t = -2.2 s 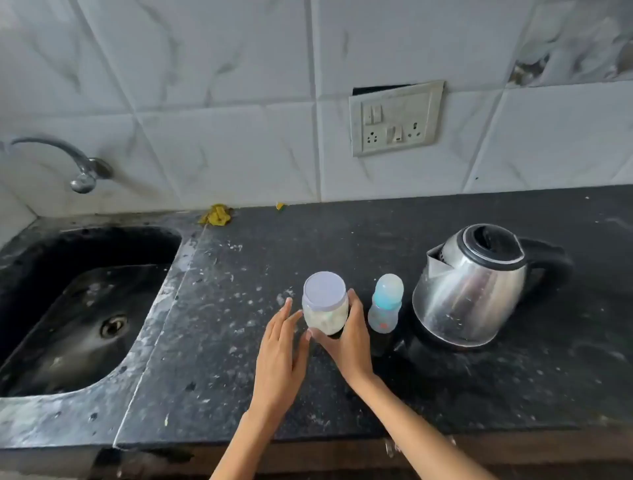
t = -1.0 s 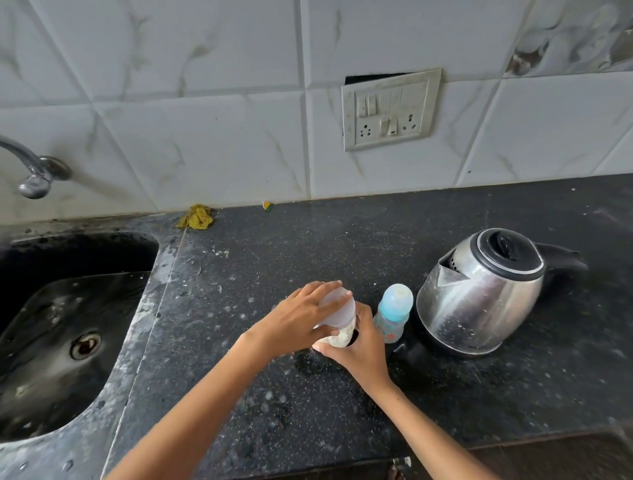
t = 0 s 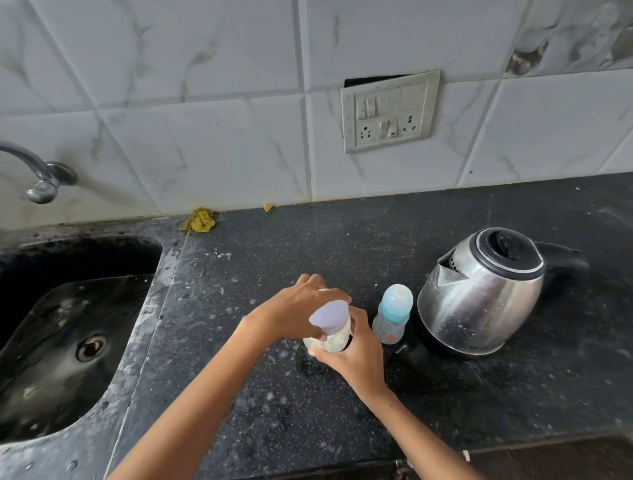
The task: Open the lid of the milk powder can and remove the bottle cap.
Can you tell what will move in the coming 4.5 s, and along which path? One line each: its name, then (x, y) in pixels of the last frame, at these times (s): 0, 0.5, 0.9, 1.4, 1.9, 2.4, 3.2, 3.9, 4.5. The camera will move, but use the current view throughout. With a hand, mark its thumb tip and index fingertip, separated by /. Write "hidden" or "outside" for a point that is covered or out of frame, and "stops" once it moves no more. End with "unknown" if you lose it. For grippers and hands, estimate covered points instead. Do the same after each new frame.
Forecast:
lavender jar lid: (328, 313) (310, 301) (294, 389) (308, 395) stops
clear baby bottle: (389, 329) (389, 329) (389, 329) (389, 329) (387, 327) (406, 362) (436, 363) (388, 324) (375, 333)
blue baby bottle cap: (396, 302) (396, 302) (396, 302) (396, 302) (390, 303) (416, 313) (436, 312) (380, 332) (406, 373)
left hand: (324, 332)/(349, 291) (336, 316)/(305, 280) (313, 413)/(280, 372) (321, 391)/(313, 370) (386, 339)/(380, 316) (417, 336)/(407, 285) (441, 329)/(411, 290) (400, 340)/(355, 320) (426, 386)/(390, 339)
right hand: (309, 348)/(341, 308) (308, 354)/(344, 306) (347, 372)/(354, 345) (388, 356)/(395, 341) (373, 327)/(387, 304) (410, 362)/(394, 323) (425, 369)/(410, 332) (366, 343)/(395, 313) (433, 373)/(436, 366)

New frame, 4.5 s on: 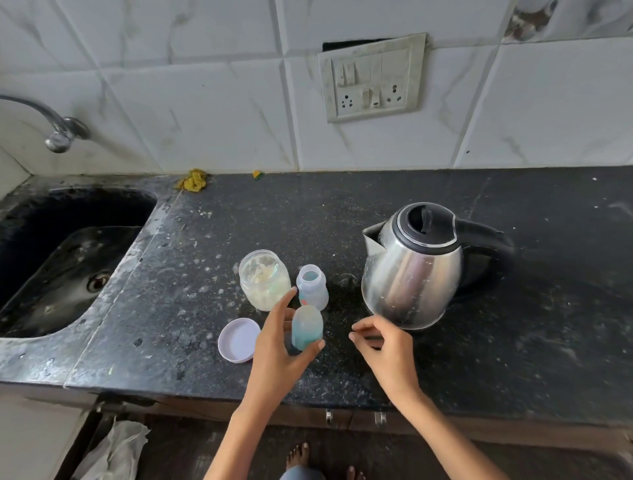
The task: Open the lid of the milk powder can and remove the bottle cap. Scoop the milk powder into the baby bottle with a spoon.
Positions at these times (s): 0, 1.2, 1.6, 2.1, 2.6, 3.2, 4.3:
clear milk powder jar: (265, 281) (265, 281) (261, 278) (263, 284) (267, 288) stops
blue baby bottle cap: (307, 328) (342, 349) stops
left hand: (326, 343)/(302, 296) (261, 305)/(224, 271) (271, 297)/(254, 254) (272, 298)/(256, 256) (276, 307)/(259, 261) (280, 308)/(259, 267) (278, 309)/(251, 266)
right hand: (352, 338)/(353, 331) (279, 264)/(277, 258) (262, 267)/(258, 265) (264, 262)/(265, 264) (283, 280)/(271, 283) (283, 300)/(277, 306) (290, 285)/(293, 280)

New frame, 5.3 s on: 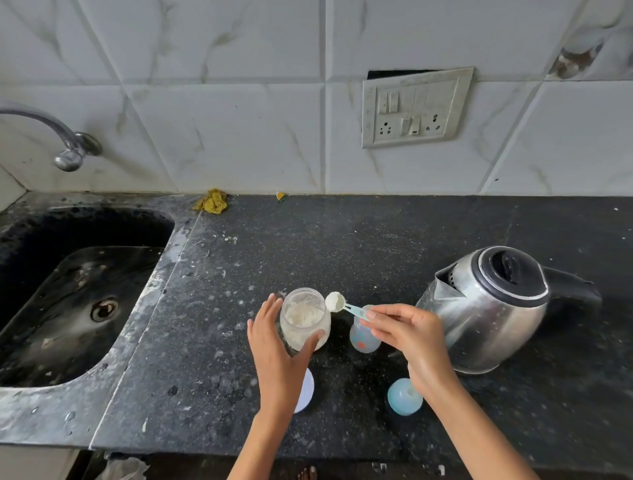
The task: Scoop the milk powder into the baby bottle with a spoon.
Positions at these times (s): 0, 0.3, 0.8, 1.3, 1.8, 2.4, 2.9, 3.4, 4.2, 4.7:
small mint green scoop: (347, 307) (390, 313) (398, 321) (401, 328) (395, 326) (400, 322) (396, 322) (399, 321) (316, 303) (310, 311)
left hand: (321, 331)/(281, 299) (355, 340)/(339, 314) (388, 338)/(364, 306) (383, 342)/(375, 305) (394, 349)/(380, 312) (393, 348)/(379, 309) (394, 344)/(384, 310) (392, 348)/(377, 316) (285, 327)/(282, 315) (285, 323)/(283, 312)
right hand: (368, 314)/(369, 308) (414, 326)/(416, 320) (423, 333)/(425, 328) (422, 335)/(426, 330) (425, 343)/(415, 339) (427, 327)/(428, 320) (425, 345)/(421, 339) (422, 332)/(421, 323) (332, 307)/(331, 304) (304, 302)/(303, 301)

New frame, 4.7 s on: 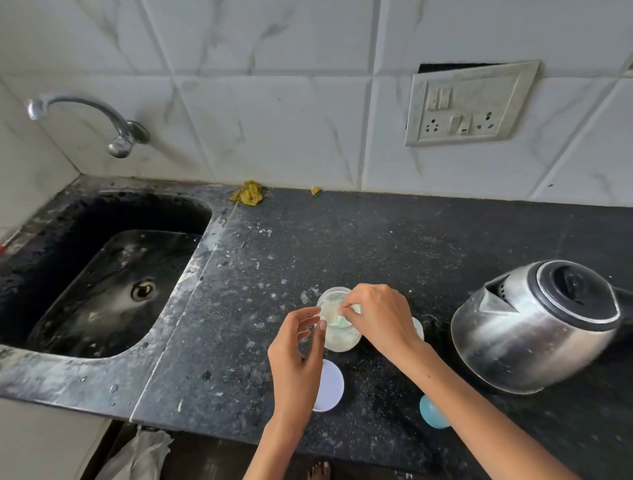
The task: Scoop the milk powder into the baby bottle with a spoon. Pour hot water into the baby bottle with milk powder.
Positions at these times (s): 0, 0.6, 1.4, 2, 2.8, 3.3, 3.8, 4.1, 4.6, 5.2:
steel electric kettle: (534, 327) (534, 327) (534, 327) (541, 337) (542, 336) (545, 339) (544, 337) (541, 335) stops
left hand: (322, 322)/(321, 311) (394, 359)/(393, 347) (451, 372)/(452, 362) (421, 372)/(375, 340) (442, 344)/(425, 314) (439, 347)/(423, 312) (434, 345)/(420, 308) (432, 345)/(416, 308) (427, 349)/(407, 311) (421, 352)/(405, 315)
right hand: (340, 302)/(339, 301) (459, 366)/(457, 361) outside (615, 336)/(619, 287) (596, 323)/(588, 272) (596, 327)/(584, 274) (586, 323)/(575, 270) (581, 320)/(567, 268) (568, 319)/(557, 266) (562, 318)/(550, 267)

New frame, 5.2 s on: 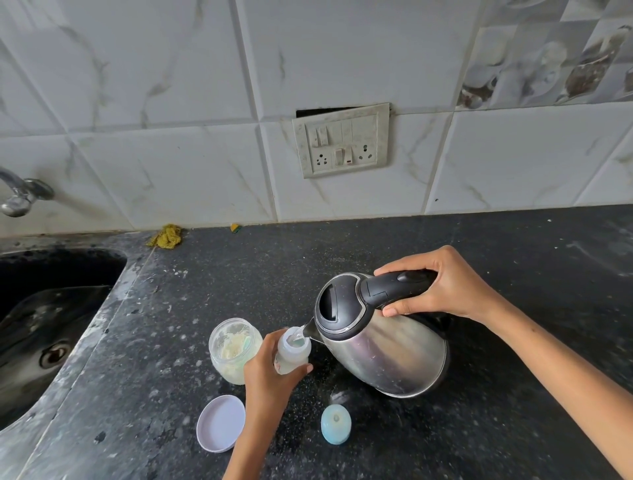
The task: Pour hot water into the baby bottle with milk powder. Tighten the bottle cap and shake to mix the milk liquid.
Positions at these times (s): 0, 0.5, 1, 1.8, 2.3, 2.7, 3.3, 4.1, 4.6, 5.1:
clear baby bottle: (292, 352) (290, 352) (290, 353) (295, 351) (311, 347) (307, 351) (287, 395) (274, 414) (270, 415) (264, 422)
blue baby bottle cap: (335, 424) (335, 424) (335, 424) (335, 424) (335, 424) (335, 424) (335, 424) (333, 423) (285, 392) (271, 403)
steel electric kettle: (380, 336) (378, 336) (376, 336) (379, 336) (394, 334) (385, 327) (377, 322) stops
left hand: (312, 369)/(292, 335) (310, 368)/(292, 335) (309, 369)/(290, 334) (316, 367)/(294, 334) (327, 363)/(308, 332) (323, 366)/(302, 333) (306, 409)/(283, 375) (302, 423)/(276, 390) (299, 421)/(275, 392) (299, 424)/(272, 398)
right hand: (387, 315)/(375, 273) (385, 315)/(372, 273) (379, 316)/(368, 275) (388, 316)/(377, 274) (422, 316)/(423, 274) (424, 317)/(429, 278) (405, 358)/(408, 348) (321, 439)/(316, 399) (276, 414)/(270, 383) (279, 420)/(255, 404)

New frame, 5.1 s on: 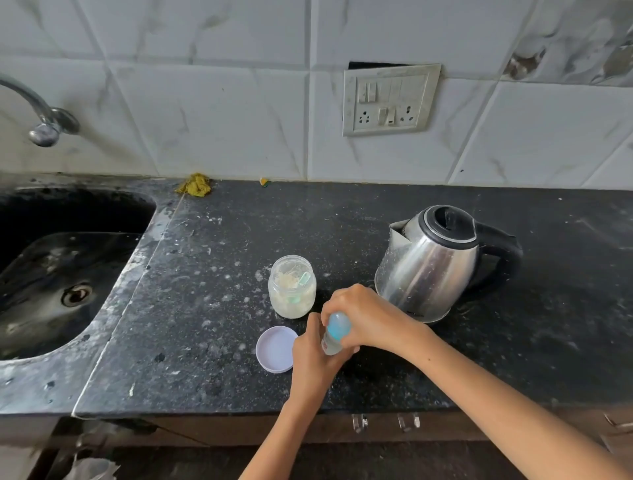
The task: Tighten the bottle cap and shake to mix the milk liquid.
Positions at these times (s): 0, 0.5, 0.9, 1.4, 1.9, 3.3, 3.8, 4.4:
clear baby bottle: (331, 342) (334, 342) (334, 342) (334, 342) (336, 341) (334, 343) (335, 344) (376, 325)
blue baby bottle cap: (339, 326) (344, 324) (341, 323) (344, 323) (339, 323) (345, 319) (345, 321) (359, 276)
left hand: (361, 346)/(332, 326) (357, 346)/(330, 329) (358, 347)/(330, 326) (358, 347)/(330, 327) (360, 349)/(330, 329) (359, 348)/(329, 328) (357, 348)/(330, 329) (384, 316)/(364, 305)
right hand: (346, 341)/(323, 327) (353, 343)/(327, 328) (349, 343)/(326, 324) (342, 342)/(330, 319) (347, 345)/(328, 327) (330, 337)/(355, 308) (327, 342)/(345, 306) (352, 335)/(379, 299)

